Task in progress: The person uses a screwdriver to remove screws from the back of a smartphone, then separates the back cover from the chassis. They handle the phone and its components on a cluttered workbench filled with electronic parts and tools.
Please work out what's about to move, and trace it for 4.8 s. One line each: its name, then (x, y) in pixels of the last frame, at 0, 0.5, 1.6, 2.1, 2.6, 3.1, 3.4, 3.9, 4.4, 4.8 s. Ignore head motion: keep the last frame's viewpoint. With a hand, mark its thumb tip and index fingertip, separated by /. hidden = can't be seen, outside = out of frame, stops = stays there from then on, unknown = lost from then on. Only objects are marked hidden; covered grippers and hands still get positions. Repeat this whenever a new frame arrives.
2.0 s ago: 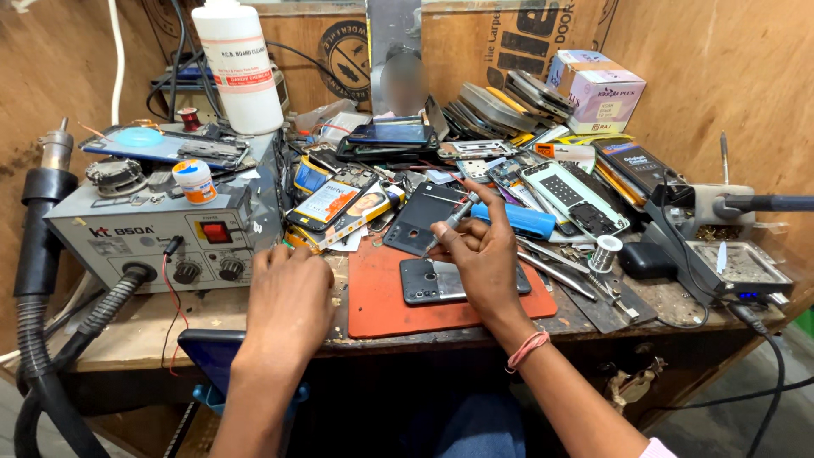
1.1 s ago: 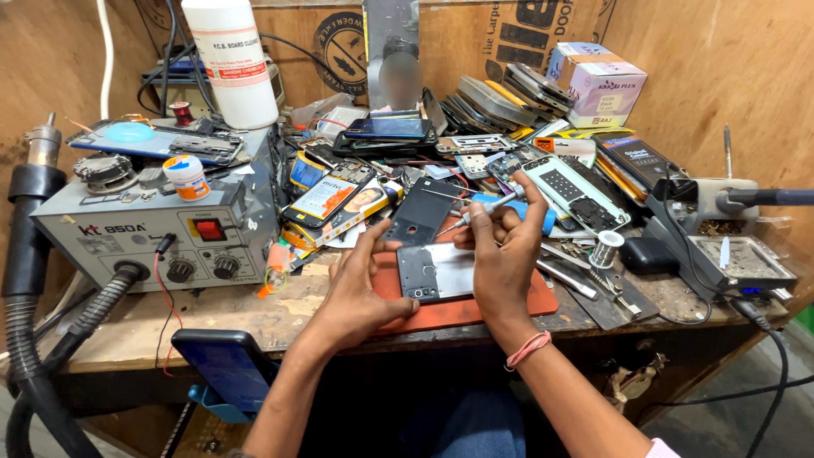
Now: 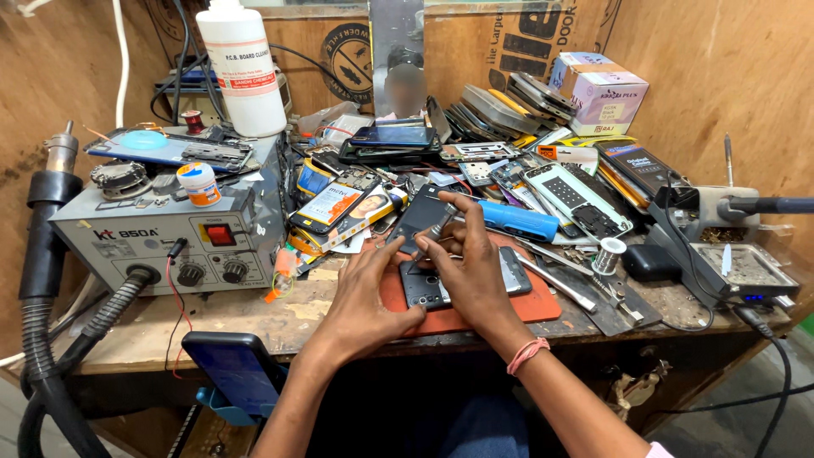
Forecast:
small silver precision screwdriver: (436, 229) (431, 233) (431, 237) (417, 240) (416, 232) (409, 240) (409, 237) stops
left hand: (417, 311)/(397, 237) (431, 317)/(409, 241) stops
right hand: (421, 242)/(442, 196) (417, 246)/(435, 199) (415, 249)/(433, 203) (407, 255)/(416, 203) (402, 247)/(420, 193) (397, 257)/(407, 202) (400, 254)/(404, 200) (405, 252)/(406, 200) (422, 248)/(410, 196) (415, 255)/(415, 195)

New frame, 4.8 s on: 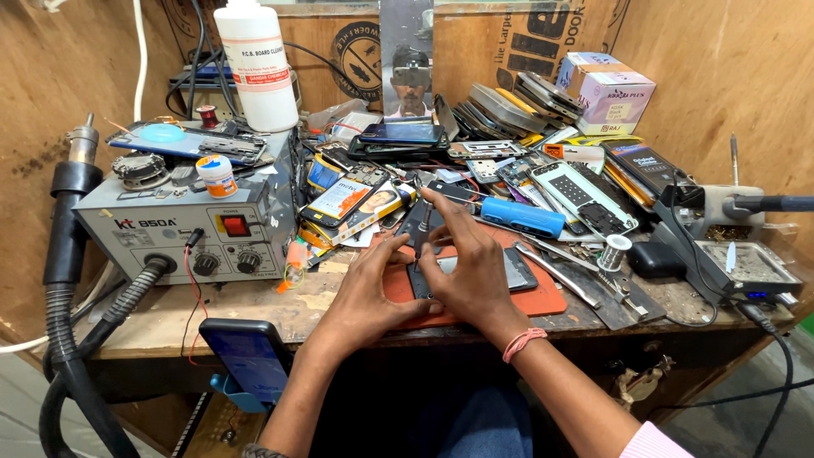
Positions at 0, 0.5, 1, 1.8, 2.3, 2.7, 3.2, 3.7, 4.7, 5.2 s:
small silver precision screwdriver: (422, 226) (424, 224) (425, 226) (427, 225) (428, 224) (428, 226) (429, 224) (429, 225) (445, 221) (440, 219)
left hand: (434, 310)/(404, 236) (435, 312)/(407, 237) (437, 312)/(404, 235) (435, 312)/(405, 238) (437, 311)/(407, 236) (436, 311)/(405, 237) (435, 311)/(407, 238) (435, 312)/(408, 239) (429, 283)/(407, 245) (396, 266)/(391, 261)
right hand: (422, 246)/(423, 186) (416, 244)/(425, 189) (430, 237)/(426, 185) (433, 235)/(431, 187) (426, 238)/(434, 191) (445, 235)/(435, 185) (427, 241)/(434, 188) (427, 240)/(434, 188) (437, 226)/(460, 184) (431, 228)/(452, 185)

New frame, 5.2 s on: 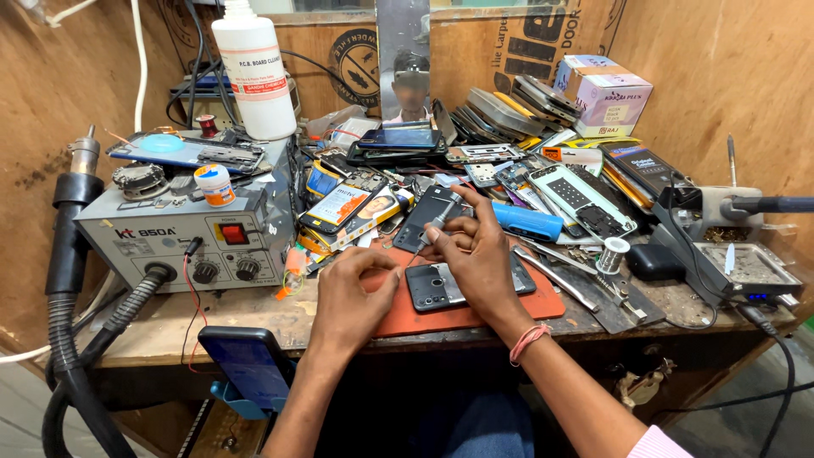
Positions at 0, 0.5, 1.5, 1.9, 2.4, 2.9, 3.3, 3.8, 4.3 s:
small silver precision screwdriver: (439, 223) (444, 222) (493, 208) (494, 201) (477, 201) (468, 213) (482, 225) (408, 237) hidden
dark smartphone with silver back panel: (468, 281) (468, 281) (468, 278) (471, 272) (467, 273) (457, 269) (456, 267) (430, 255) (422, 227)
left hand: (396, 270)/(391, 265) (358, 275)/(359, 270) (446, 310)/(408, 269) (446, 305)/(416, 252) (417, 266)/(423, 244) (407, 258)/(416, 241) (405, 254)/(412, 237) (373, 248)/(378, 236) (384, 236)/(388, 236)
right hand: (431, 232)/(451, 189) (436, 228)/(461, 188) (482, 210)/(520, 182) (478, 210)/(526, 172) (465, 214)/(499, 175) (455, 230)/(480, 200) (469, 234)/(494, 213) (413, 282)/(409, 246) (429, 235)/(438, 203)

